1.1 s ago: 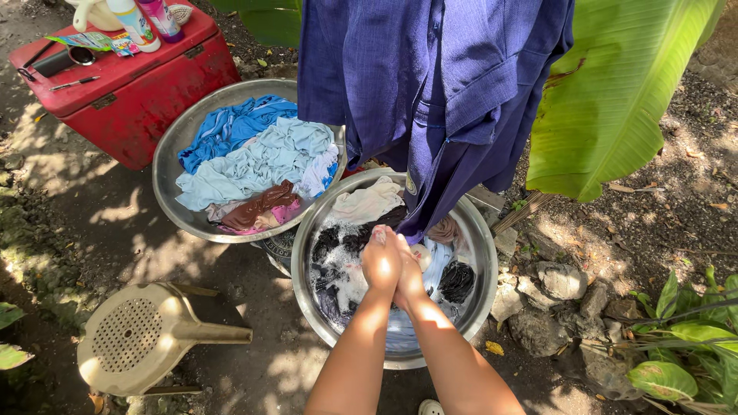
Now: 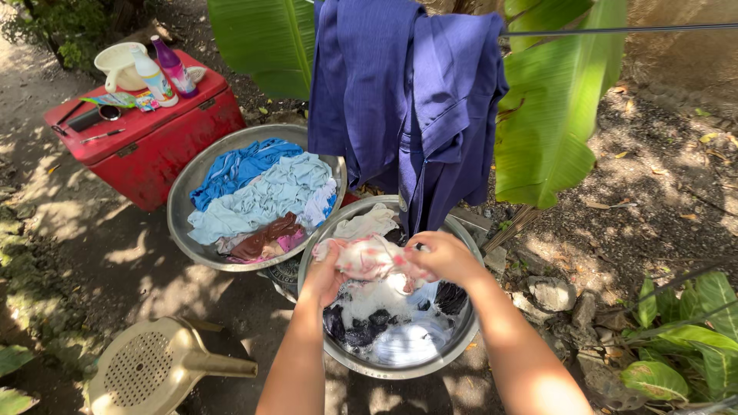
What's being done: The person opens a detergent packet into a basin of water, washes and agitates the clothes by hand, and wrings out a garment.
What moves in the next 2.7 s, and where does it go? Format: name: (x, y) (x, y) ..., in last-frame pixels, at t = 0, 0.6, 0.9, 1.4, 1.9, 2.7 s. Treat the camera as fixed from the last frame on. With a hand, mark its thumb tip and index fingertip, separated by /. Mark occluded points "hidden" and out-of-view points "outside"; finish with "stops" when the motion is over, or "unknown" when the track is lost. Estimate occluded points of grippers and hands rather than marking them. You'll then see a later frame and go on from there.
white and pink floral garment: (371, 259) (413, 246) (470, 273) (721, 146) outside outside
left hand: (343, 245)/(349, 245) (340, 225)/(352, 229) (424, 254)/(424, 245) (617, 106)/(595, 93) outside (570, 240)/(584, 196)
right hand: (408, 258)/(409, 250) (477, 243)/(478, 229) (560, 204)/(554, 203) outside outside unknown

